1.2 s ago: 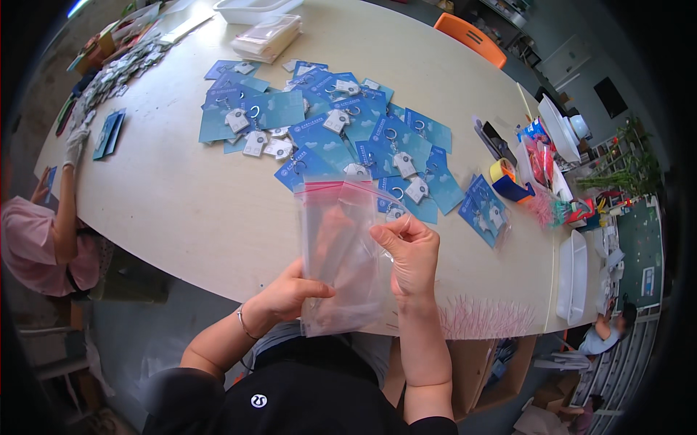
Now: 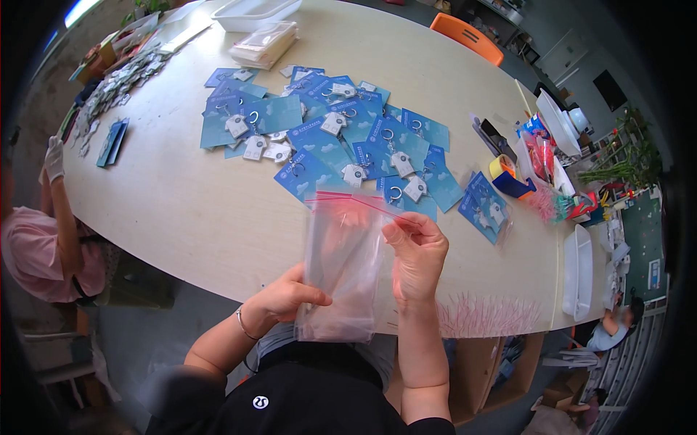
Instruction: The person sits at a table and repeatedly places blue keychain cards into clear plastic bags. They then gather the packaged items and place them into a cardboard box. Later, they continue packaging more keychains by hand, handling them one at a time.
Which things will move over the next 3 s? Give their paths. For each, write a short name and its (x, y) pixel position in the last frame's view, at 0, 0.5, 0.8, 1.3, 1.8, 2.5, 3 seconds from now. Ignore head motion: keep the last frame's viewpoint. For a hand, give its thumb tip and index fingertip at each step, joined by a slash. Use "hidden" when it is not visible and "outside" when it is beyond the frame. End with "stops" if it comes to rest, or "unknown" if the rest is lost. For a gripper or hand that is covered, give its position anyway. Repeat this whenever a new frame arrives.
stack of clear plastic bags: (342, 268) (291, 260) (304, 255) (306, 261) stops
blue card with white shirt keychain: (308, 179) (308, 179) (308, 179) (321, 171) (337, 130) (422, 199) (418, 208)
left hand: (322, 299)/(337, 262) (285, 268)/(316, 243) (312, 286)/(318, 243) (275, 166)/(277, 137) (331, 161)/(322, 162) (321, 225)/(322, 218) (326, 218)/(321, 215)
right hand: (384, 226)/(397, 208) (438, 222)/(436, 217) (355, 201)/(369, 190) (327, 179)/(348, 162) (353, 151)/(353, 143) (418, 223)/(424, 210) (418, 235)/(425, 220)

